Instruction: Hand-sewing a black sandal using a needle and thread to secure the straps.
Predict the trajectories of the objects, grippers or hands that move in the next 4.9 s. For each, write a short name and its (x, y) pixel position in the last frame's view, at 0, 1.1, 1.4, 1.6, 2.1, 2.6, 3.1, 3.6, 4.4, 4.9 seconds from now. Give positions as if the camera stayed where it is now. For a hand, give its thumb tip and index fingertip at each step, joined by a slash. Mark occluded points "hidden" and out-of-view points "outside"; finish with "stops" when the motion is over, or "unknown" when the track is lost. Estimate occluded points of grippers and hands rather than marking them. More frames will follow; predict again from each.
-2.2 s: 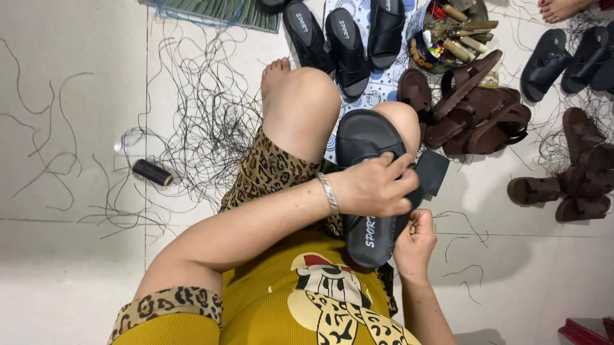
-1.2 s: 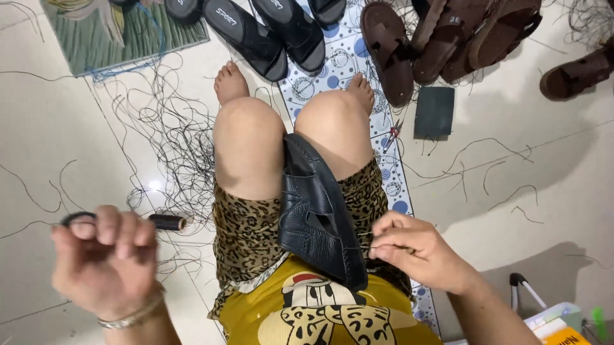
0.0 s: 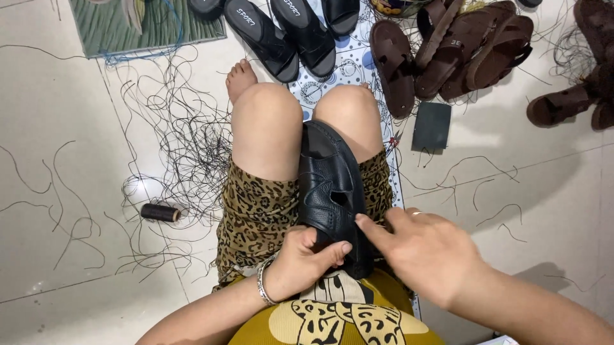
wooden-handled sewing awl: (386, 226) hidden hidden hidden (431, 232) (376, 230) (394, 233) (414, 235) (403, 227) (396, 222)
black sewing thread: hidden hidden hidden hidden (381, 226) (360, 230) (455, 227) (382, 237) hidden hidden
left hand: (346, 250)/(343, 256) (307, 256)/(309, 249) (316, 256)/(319, 250) (329, 233)/(330, 227) (306, 244)/(307, 240) (289, 242)/(294, 228) (188, 200)/(185, 183) (203, 242)/(243, 246) (295, 231)/(255, 169) (347, 256)/(335, 184)
right hand: (390, 244)/(368, 220) (367, 222)/(369, 217) (365, 219)/(366, 213) (364, 214)/(367, 210) (409, 244)/(399, 224) (389, 220)/(376, 203) (598, 182)/(592, 185) (385, 245)/(381, 242) (416, 227)/(405, 195) (398, 240)/(363, 218)

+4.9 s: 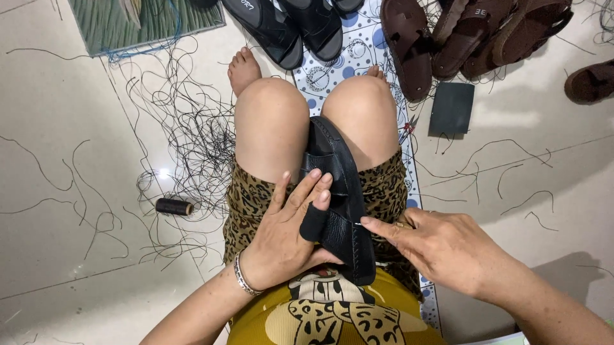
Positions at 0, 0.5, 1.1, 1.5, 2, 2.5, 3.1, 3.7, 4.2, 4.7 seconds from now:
black sandal with stitched sole edge: (338, 199) (337, 194) (338, 199) (341, 188) (362, 178) (324, 194) (314, 204) (329, 206) stops
wooden-handled sewing awl: (401, 223) (395, 219) (363, 221) hidden hidden hidden hidden (421, 240) (390, 231) hidden
black sewing thread: hidden hidden hidden hidden hidden hidden hidden (375, 231) (276, 212) (473, 222)
left hand: (347, 259)/(328, 189) (357, 250)/(334, 183) (353, 261)/(324, 186) (329, 236)/(292, 171) (340, 257)/(303, 176) (288, 291)/(290, 287) (314, 237)/(310, 195) (277, 234)/(274, 205) (253, 224)/(255, 205) (273, 240)/(269, 222)
right hand: (403, 242)/(365, 219) (407, 238)/(372, 205) (373, 222)/(362, 219) (384, 204)/(374, 188) (407, 186)/(403, 170) (366, 210)/(359, 199) (349, 226)/(345, 217) (397, 242)/(391, 237) (386, 221)/(379, 207) unknown

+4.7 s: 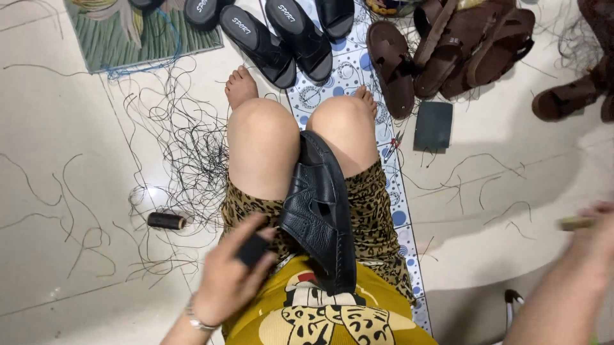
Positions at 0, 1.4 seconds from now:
left hand: (265, 247)/(262, 230) (198, 192)/(202, 176)

